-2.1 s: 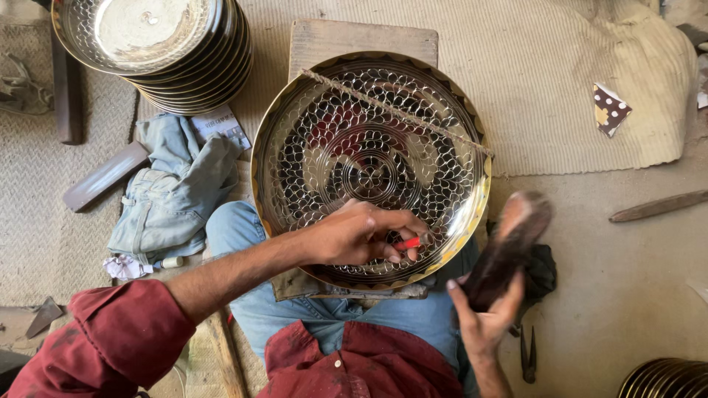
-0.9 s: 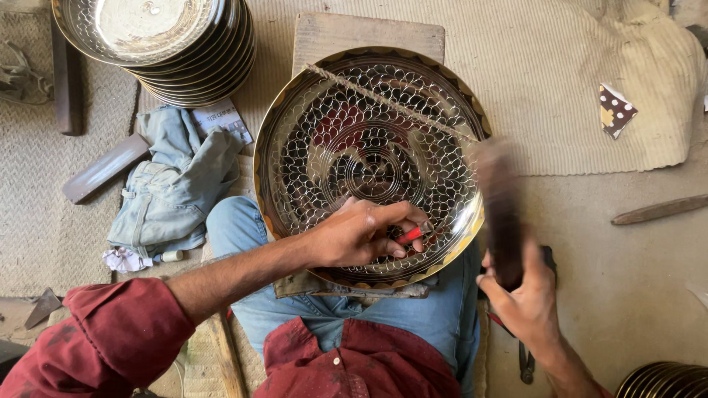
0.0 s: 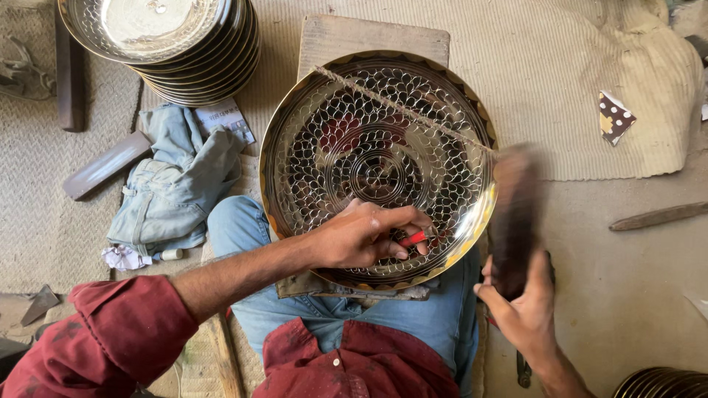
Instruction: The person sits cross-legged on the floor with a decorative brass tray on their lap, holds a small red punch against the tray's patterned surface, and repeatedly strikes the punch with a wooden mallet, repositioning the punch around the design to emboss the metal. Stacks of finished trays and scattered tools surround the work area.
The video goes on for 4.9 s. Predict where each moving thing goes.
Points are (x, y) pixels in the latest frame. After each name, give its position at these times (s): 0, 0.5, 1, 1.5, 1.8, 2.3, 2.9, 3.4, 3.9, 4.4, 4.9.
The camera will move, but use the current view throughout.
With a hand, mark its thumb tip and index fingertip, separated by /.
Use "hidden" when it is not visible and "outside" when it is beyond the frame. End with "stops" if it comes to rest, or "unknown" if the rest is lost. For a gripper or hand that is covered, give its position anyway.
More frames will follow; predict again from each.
small red metal punch: (415, 239) (413, 239) (402, 220) (410, 233) (406, 225) (408, 227) (410, 227) (412, 227) (404, 217) stops
dark wooden mallet: (514, 227) (471, 239) (496, 259) (604, 291) (525, 219) (478, 216) (456, 223) (463, 222) (469, 220) (455, 208) (453, 211)
left hand: (407, 257)/(428, 224) (405, 254)/(428, 225) (400, 241)/(413, 203) (399, 250)/(421, 217) (400, 243)/(414, 210) (401, 245)/(417, 212) (404, 243)/(423, 214) (401, 241)/(426, 208) (398, 226)/(415, 204) stops
right hand: (480, 283)/(507, 231) (479, 283)/(505, 235) (444, 286)/(479, 260) (513, 270)/(600, 252) (487, 270)/(531, 224) (486, 264)/(501, 209) (486, 261)/(502, 206) (486, 263)/(507, 206) (482, 263)/(501, 210) (485, 249)/(504, 199) (486, 242)/(500, 191)

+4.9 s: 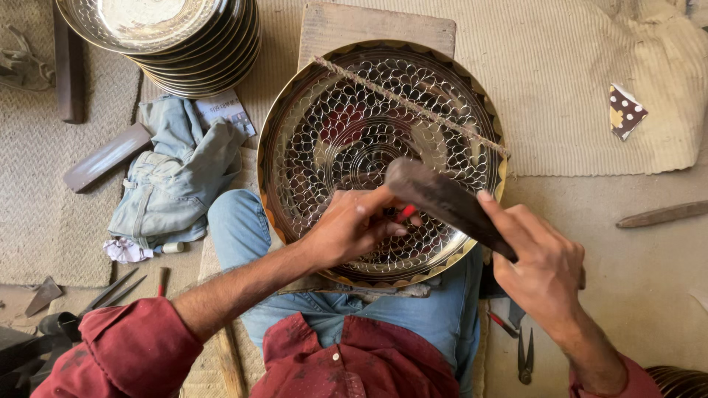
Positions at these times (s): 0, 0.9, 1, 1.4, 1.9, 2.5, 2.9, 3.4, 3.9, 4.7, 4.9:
small red metal punch: (407, 212) (411, 213) (411, 213) (411, 214) (371, 140) (400, 177) (396, 165) (399, 187) (409, 205) stops
dark wooden mallet: (456, 208) (464, 209) (526, 189) (496, 201) (551, 268) (560, 272) (575, 271) (573, 269) (552, 277) (519, 243) (523, 240)
left hand: (403, 226)/(417, 200) (405, 229)/(419, 201) (407, 226)/(422, 194) (404, 229)/(420, 199) (375, 164)/(373, 126) (391, 195)/(409, 158) (391, 186)/(404, 145) (395, 202)/(413, 167) (392, 205)/(434, 197) (394, 217)/(434, 201) (391, 217)/(432, 202)
right hand: (490, 240)/(505, 187) (493, 247)/(513, 193) (491, 247)/(511, 199) (494, 249)/(517, 191) (474, 266)/(508, 257) (478, 284)/(525, 261) (484, 284)/(537, 261) (483, 283)/(535, 259) (485, 293)/(558, 281) (478, 280)/(515, 243) (479, 278)/(524, 237)

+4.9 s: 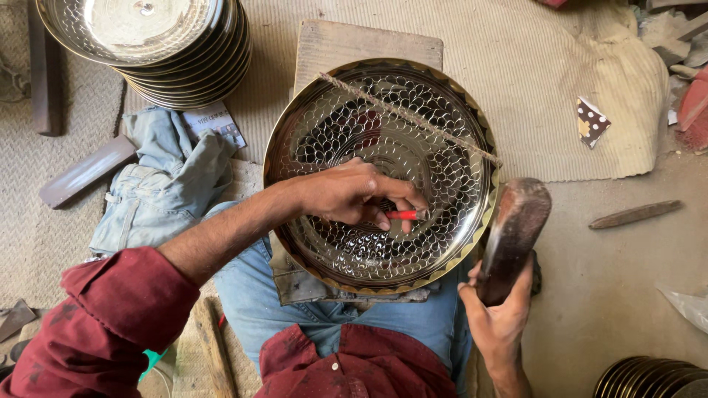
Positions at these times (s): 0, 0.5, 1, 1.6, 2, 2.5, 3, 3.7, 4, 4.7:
small red metal punch: (405, 216) (405, 215) (406, 216) (407, 214) (403, 193) (400, 214) stops
dark wooden mallet: (510, 243) (462, 241) (476, 242) (465, 240) (496, 265) (573, 321) (457, 253) (493, 262) (483, 262) (459, 247)
left hand: (387, 225)/(426, 209) (385, 224)/(420, 216) (390, 225)/(429, 210) (394, 223)/(432, 201) (388, 210)/(417, 186) (385, 228)/(422, 209) (385, 229)/(421, 211) (381, 225)/(422, 214) (385, 230)/(423, 217) (387, 224)/(424, 209)
right hand: (470, 281)/(511, 240) (476, 280)/(501, 239) (476, 284)/(503, 238) (481, 279)/(508, 237) (467, 286)/(498, 265) (478, 308)/(554, 312) (460, 299)/(498, 269) (462, 292)/(502, 255) (470, 292)/(493, 250) (473, 292)/(501, 254)

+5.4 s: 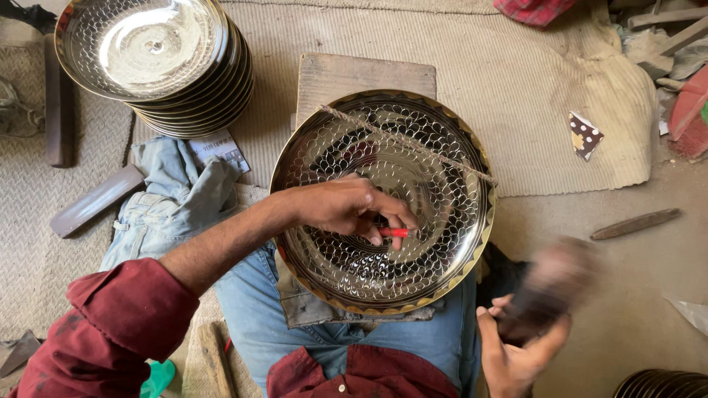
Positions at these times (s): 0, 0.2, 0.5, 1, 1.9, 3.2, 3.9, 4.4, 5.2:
dark wooden mallet: (544, 296) (469, 276) (470, 269) (509, 279) (490, 273) (526, 264) (493, 228) (451, 231) (474, 223)
left hand: (380, 239)/(418, 227) (382, 245)/(417, 229) (380, 247)/(416, 231) (384, 249)/(420, 233) (384, 247)/(422, 234) (384, 239)/(403, 212) (390, 241)/(411, 211) (391, 242)/(409, 212) (395, 244)/(417, 213)
right hand: (483, 310)/(549, 296) (471, 306)/(503, 285) (462, 312)/(500, 270) (471, 311)/(512, 274) (475, 316)/(495, 271) (469, 297)/(495, 281) (477, 276)/(500, 230) (478, 273)/(489, 227) (479, 270)/(499, 220)

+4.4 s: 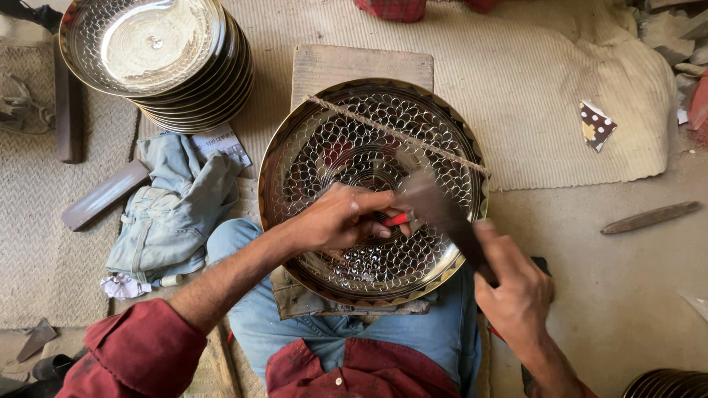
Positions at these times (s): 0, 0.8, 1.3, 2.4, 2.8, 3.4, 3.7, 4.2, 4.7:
small red metal punch: (397, 220) (402, 220) (404, 219) (403, 204) (405, 204) (407, 204) (408, 204) (408, 207) (406, 184)
dark wooden mallet: (451, 224) (475, 217) (496, 215) (492, 206) (464, 205) (521, 188) (470, 203) (466, 210) (547, 256)
left hand: (389, 235)/(407, 205) (392, 237)/(414, 206) (394, 233)/(416, 206) (399, 222)/(413, 190) (399, 223)/(414, 190) (401, 222)/(416, 190) (400, 222)/(417, 187) (401, 224)/(419, 200) (413, 196)/(409, 167)
right hand: (479, 267)/(490, 220) (480, 264)/(500, 213) (492, 262)/(498, 215) (489, 254)/(515, 209) (491, 251)/(503, 192) (488, 250)/(520, 189) (495, 253)/(505, 196) (494, 251)/(512, 198) (472, 268)/(525, 245)

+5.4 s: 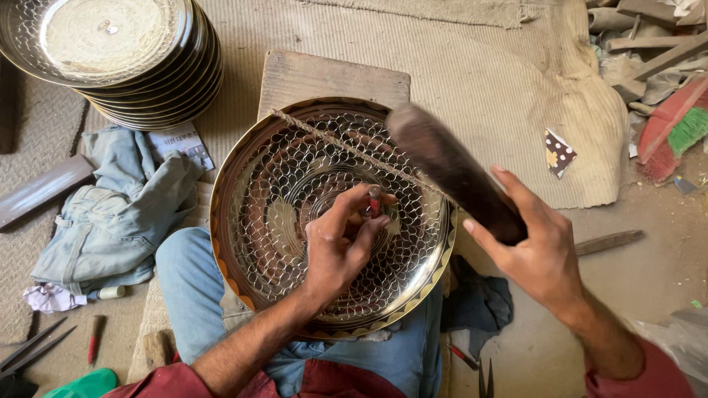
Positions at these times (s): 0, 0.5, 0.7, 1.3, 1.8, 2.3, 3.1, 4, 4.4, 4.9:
dark wooden mallet: (457, 175) (428, 184) (440, 188) (419, 167) (437, 186) (424, 154) (436, 196) (429, 193) (439, 200) (439, 166)
right hand: (470, 225)/(498, 164) (482, 209)/(437, 154) (485, 202)/(437, 153) (471, 199)/(448, 134) (475, 193)/(427, 151) (474, 197)/(453, 130) (475, 205)/(435, 162) (478, 210)/(433, 169) (474, 219)/(443, 157) (476, 215)/(472, 143)

